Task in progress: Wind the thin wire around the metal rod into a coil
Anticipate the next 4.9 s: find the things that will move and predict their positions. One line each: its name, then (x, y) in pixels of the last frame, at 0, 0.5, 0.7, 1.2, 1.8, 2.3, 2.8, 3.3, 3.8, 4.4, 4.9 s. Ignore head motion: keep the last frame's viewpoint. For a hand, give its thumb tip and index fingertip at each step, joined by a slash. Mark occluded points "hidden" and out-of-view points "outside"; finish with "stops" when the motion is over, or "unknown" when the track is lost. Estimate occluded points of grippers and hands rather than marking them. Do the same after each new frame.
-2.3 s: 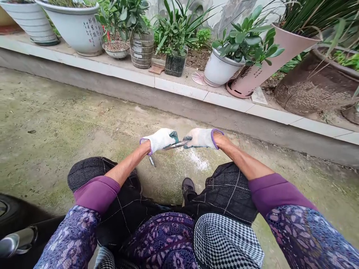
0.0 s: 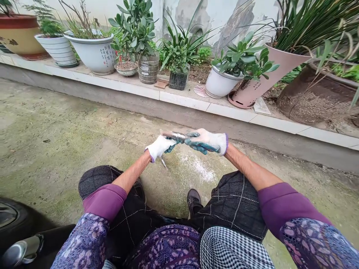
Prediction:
metal rod with wire coil: (184, 138) (187, 144) (189, 131) (185, 137) (189, 141) (184, 127) (187, 160) (185, 133) (186, 136) (187, 146) (181, 130)
metal rod wrapped with thin wire: (163, 160) (162, 164) (164, 159) (164, 157) (166, 156) (167, 156) (168, 155) (172, 168) stops
left hand: (178, 143)/(178, 145) (183, 152)/(181, 152) (185, 143)/(184, 144) (179, 143)/(179, 144) (182, 146)/(182, 148) (180, 142)/(182, 141) (181, 149)/(180, 149) (184, 141)/(182, 141) (181, 142)/(179, 145) (181, 149)/(181, 150) (181, 140)/(179, 141)
right hand: (184, 143)/(185, 145) (188, 145)/(191, 145) (189, 134)/(192, 134) (185, 142)/(186, 143) (191, 145)/(193, 144) (184, 132)/(186, 134) (193, 163)/(195, 162) (186, 137)/(187, 137) (188, 142)/(189, 143) (189, 151)/(191, 150) (183, 136)/(185, 136)

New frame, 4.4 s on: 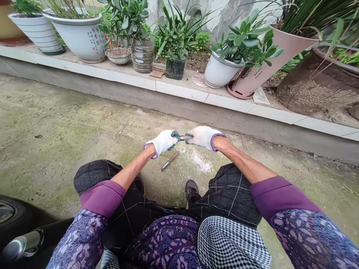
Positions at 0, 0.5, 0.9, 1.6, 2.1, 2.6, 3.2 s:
metal rod with wire coil: (184, 138) (178, 122) (185, 134) (186, 131) (184, 130) (186, 147) (178, 124)
metal rod wrapped with thin wire: (170, 161) (168, 160) (170, 161) (171, 161) (170, 164) (172, 164) (170, 168)
left hand: (179, 142)/(179, 143) (178, 132)/(177, 134) (176, 138)/(178, 138) (181, 137)/(180, 138) (179, 135)/(178, 138) (181, 145)/(181, 146) (175, 126)/(175, 128)
right hand: (187, 144)/(188, 142) (180, 128)/(182, 128) (187, 140)/(187, 140) (187, 137)/(188, 135) (185, 137)/(186, 137) (191, 146)/(192, 145) (176, 129)/(180, 130)

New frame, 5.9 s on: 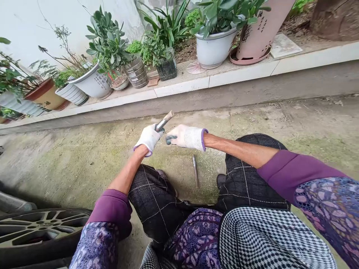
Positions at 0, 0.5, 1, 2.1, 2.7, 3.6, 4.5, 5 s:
metal rod with wire coil: (159, 126) (156, 122) (166, 122) (176, 129) (160, 127) (156, 128) (160, 129) (175, 138)
metal rod wrapped with thin wire: (196, 171) (199, 171) (201, 173) (197, 172) (194, 171) (188, 170) (183, 169) (184, 167)
left hand: (164, 133)/(163, 131) (166, 130)/(166, 122) (173, 138)/(176, 133) (181, 140)/(180, 145) (160, 131)/(160, 132) (154, 132)/(154, 131) (157, 133)/(157, 132) (168, 141)/(171, 138)
right hand: (169, 141)/(171, 145) (180, 130)/(171, 124) (169, 113)/(168, 110) (177, 134)/(178, 137) (179, 135)/(179, 136) (178, 145)/(179, 148) (175, 143)/(177, 145) (185, 126)/(186, 128)

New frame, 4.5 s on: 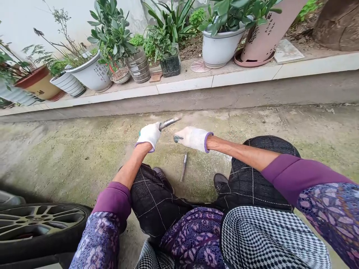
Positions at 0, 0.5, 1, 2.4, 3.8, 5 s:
metal rod with wire coil: (162, 126) (177, 136) (175, 146) (162, 123) (164, 128) (165, 130)
metal rod wrapped with thin wire: (184, 167) (185, 165) (182, 165) (182, 162) (183, 155) (183, 153)
left hand: (158, 130)/(158, 128) (169, 138)/(172, 135) (171, 148)/(172, 148) (167, 130)/(168, 129) (160, 132)/(161, 131) (161, 134)/(161, 132)
right hand: (177, 140)/(179, 143) (188, 124)/(188, 126) (186, 126)/(187, 129) (181, 137)/(181, 141) stops

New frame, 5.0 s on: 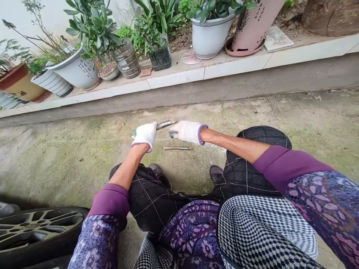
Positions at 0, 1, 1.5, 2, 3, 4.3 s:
metal rod with wire coil: (158, 126) (157, 122) (170, 140) (163, 123) (168, 131) (170, 135)
metal rod wrapped with thin wire: (177, 149) (177, 147) (182, 144) (178, 144) (182, 144) (184, 144)
left hand: (154, 131)/(154, 128) (159, 130)/(160, 128) (163, 140)/(164, 140) (163, 129)/(163, 127) (163, 136)/(165, 130) (162, 139)/(165, 136)
right hand: (174, 135)/(175, 138) (173, 137)/(174, 139) (179, 125)/(181, 128) (175, 130)/(175, 133) (179, 126)/(178, 129) (177, 129)/(175, 132)

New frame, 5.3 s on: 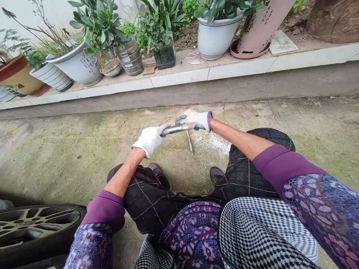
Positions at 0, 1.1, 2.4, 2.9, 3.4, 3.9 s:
metal rod with wire coil: (171, 130) (148, 112) (168, 101) (177, 95) (190, 100) (202, 138)
left hand: (164, 134)/(166, 130) (149, 106)/(154, 106) (169, 98)/(168, 99) (179, 107)/(180, 103) (185, 118)/(189, 115) (179, 133)/(179, 130)
right hand: (178, 126)/(177, 128) (177, 121)/(175, 122) (182, 107)/(179, 100) (188, 100)/(189, 98) (190, 106)/(192, 109) (206, 140)/(210, 138)

